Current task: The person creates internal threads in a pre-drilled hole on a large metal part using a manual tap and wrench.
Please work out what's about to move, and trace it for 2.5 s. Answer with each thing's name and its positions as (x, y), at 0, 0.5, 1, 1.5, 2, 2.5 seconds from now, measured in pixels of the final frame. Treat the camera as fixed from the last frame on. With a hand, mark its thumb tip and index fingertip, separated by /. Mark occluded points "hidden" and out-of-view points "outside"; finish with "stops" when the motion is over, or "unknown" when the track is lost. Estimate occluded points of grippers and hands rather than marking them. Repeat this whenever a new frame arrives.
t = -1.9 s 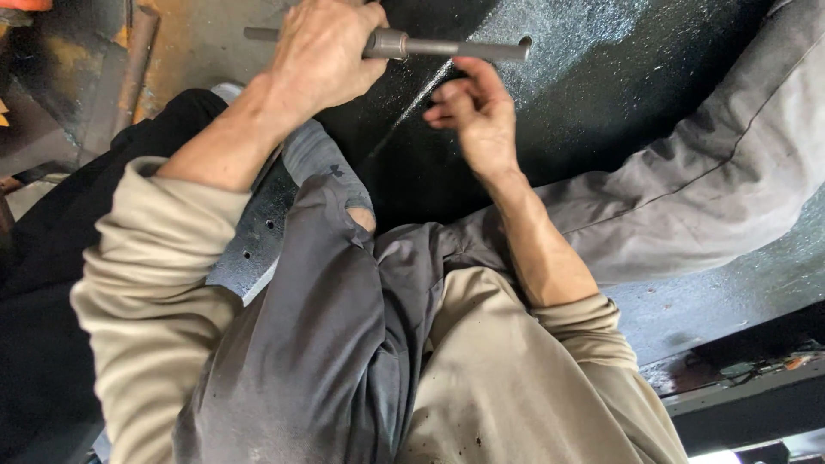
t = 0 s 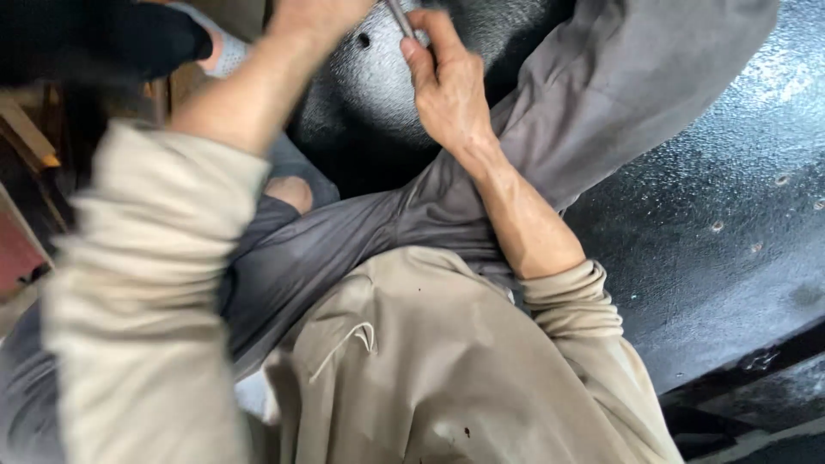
steel tap wrench with tap: (392, 5) outside outside outside outside outside

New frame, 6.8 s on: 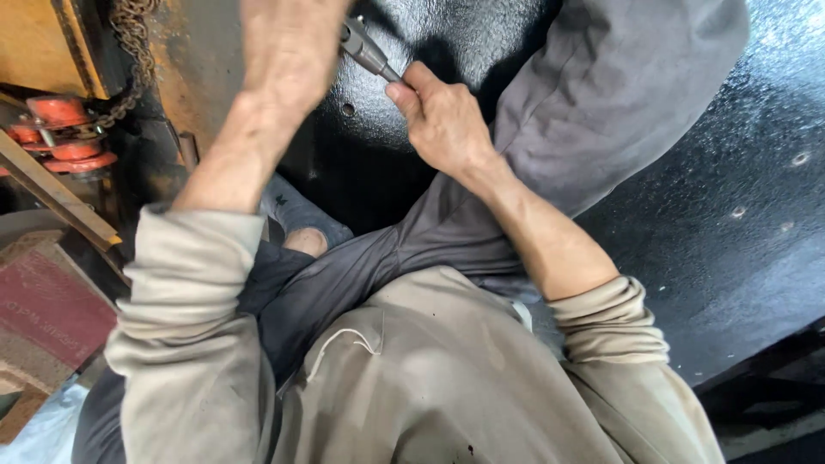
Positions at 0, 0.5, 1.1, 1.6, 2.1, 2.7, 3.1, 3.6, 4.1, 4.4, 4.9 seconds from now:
steel tap wrench with tap: (351, 39) (373, 20) (342, 64) (352, 35) (356, 25) (338, 26) outside (343, 35) (333, 35) (344, 35) (343, 39)
right hand: (392, 81)/(406, 83) (385, 59)/(394, 50) (333, 158)/(352, 105) outside (301, 223)/(307, 204) (332, 126)/(386, 68) (293, 106)/(290, 74) (381, 104)/(424, 71) (291, 202)/(279, 169) (336, 238)/(318, 219) outside

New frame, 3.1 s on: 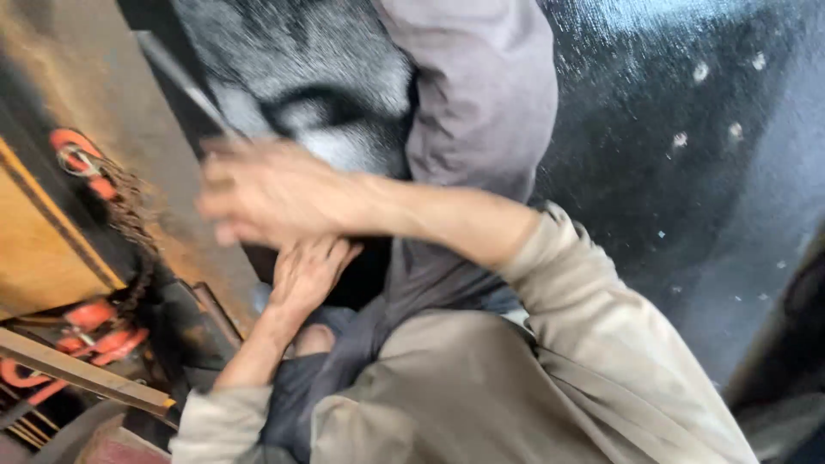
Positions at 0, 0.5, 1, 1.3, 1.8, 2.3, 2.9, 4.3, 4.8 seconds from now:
steel tap wrench with tap: (247, 152) (257, 176) (252, 178) (260, 174) (258, 178) (257, 172) (260, 161) (243, 164) (244, 188)
left hand: (356, 249)/(346, 236) (168, 193)/(176, 186) (320, 90)/(283, 83) (385, 198)/(351, 184) (209, 261)/(180, 235) (195, 69)/(161, 45) (130, 86)/(103, 48) (302, 225)/(264, 217) (225, 233)/(215, 203)
right hand: (229, 249)/(220, 227) (307, 209)/(326, 171) (282, 313)/(263, 290) (313, 330)/(295, 320) (262, 114)/(313, 108) (312, 234)/(334, 226) (352, 218)/(359, 220) (221, 108)/(239, 81) (373, 285)/(392, 235)

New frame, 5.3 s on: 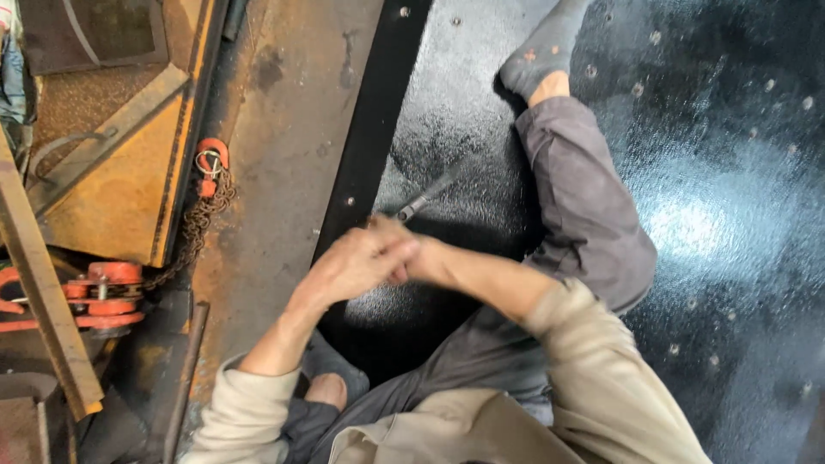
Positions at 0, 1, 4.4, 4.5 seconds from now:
steel tap wrench with tap: (406, 213) (399, 216) (379, 272) (380, 277)
left hand: (416, 264)/(417, 257) (436, 311)/(431, 300) unknown
right hand: (368, 279)/(373, 253) (395, 239)/(401, 199) (379, 283)/(378, 269) (374, 283)/(380, 271)

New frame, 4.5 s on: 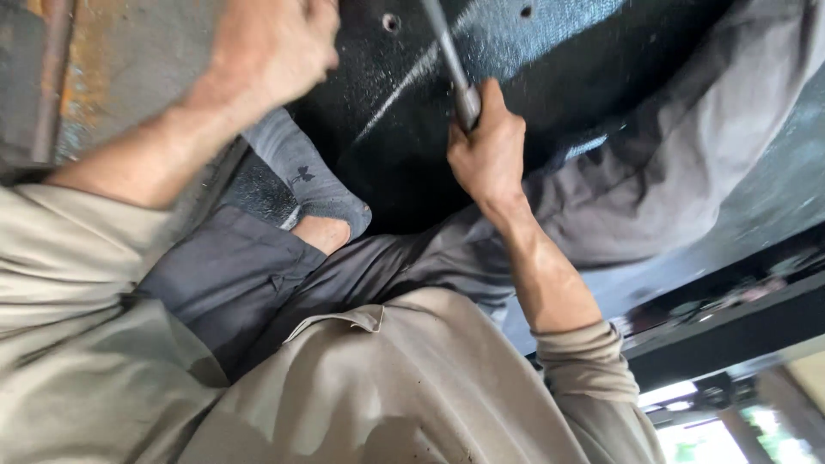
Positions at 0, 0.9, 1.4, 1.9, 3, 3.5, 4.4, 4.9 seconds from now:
steel tap wrench with tap: (469, 113) (494, 118) (476, 149) (476, 136) (466, 145) (465, 137) (502, 171) (501, 134)
left hand: outside/(335, 26) (468, 144)/(469, 97) (411, 112)/(399, 31) (469, 147)/(491, 65) (348, 202)/(366, 196) (523, 200)/(526, 165) (404, 228)/(444, 216) (617, 76)/(597, 14)
right hand: (455, 118)/(474, 106) (515, 111)/(534, 93) (520, 197)/(527, 189) (437, 238)/(448, 222) (530, 191)/(552, 152) (425, 322)/(413, 294) (483, 285)/(485, 269) (407, 245)/(426, 210)

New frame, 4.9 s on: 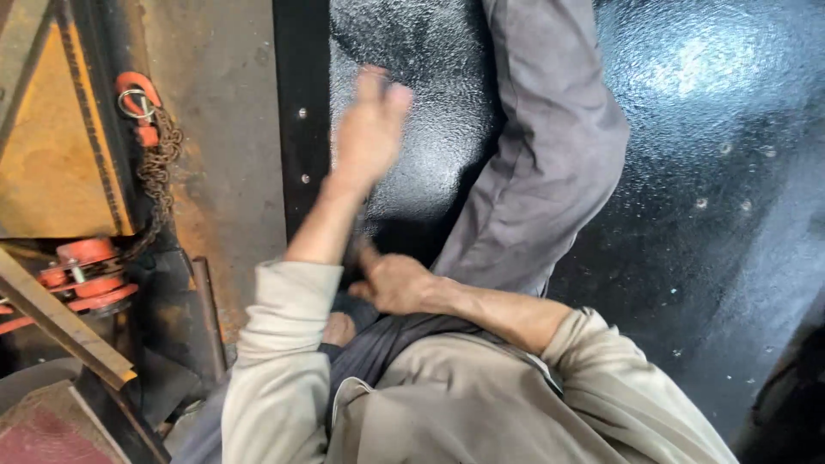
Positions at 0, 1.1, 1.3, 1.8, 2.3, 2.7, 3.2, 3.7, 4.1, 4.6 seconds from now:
steel tap wrench with tap: (367, 174) (356, 195) (355, 201) (351, 188) (354, 192) (355, 206) (350, 196) (351, 192) (352, 188) (354, 201)
left hand: (394, 90)/(365, 71) (304, 265)/(305, 244) (274, 231)/(242, 209) (477, 212)/(454, 210) (291, 252)/(299, 229) (366, 124)/(368, 140) (254, 130)/(253, 124) (387, 279)/(380, 281) (329, 260)/(336, 237) (383, 288)/(394, 280)
right hand: (366, 289)/(376, 257) (403, 158)/(411, 134) (426, 202)/(434, 173) (391, 333)/(379, 329) (380, 173)/(414, 167) (331, 258)/(339, 251) (402, 242)/(404, 233) (214, 158)/(224, 157) (365, 279)/(386, 267) (321, 256)/(325, 246)

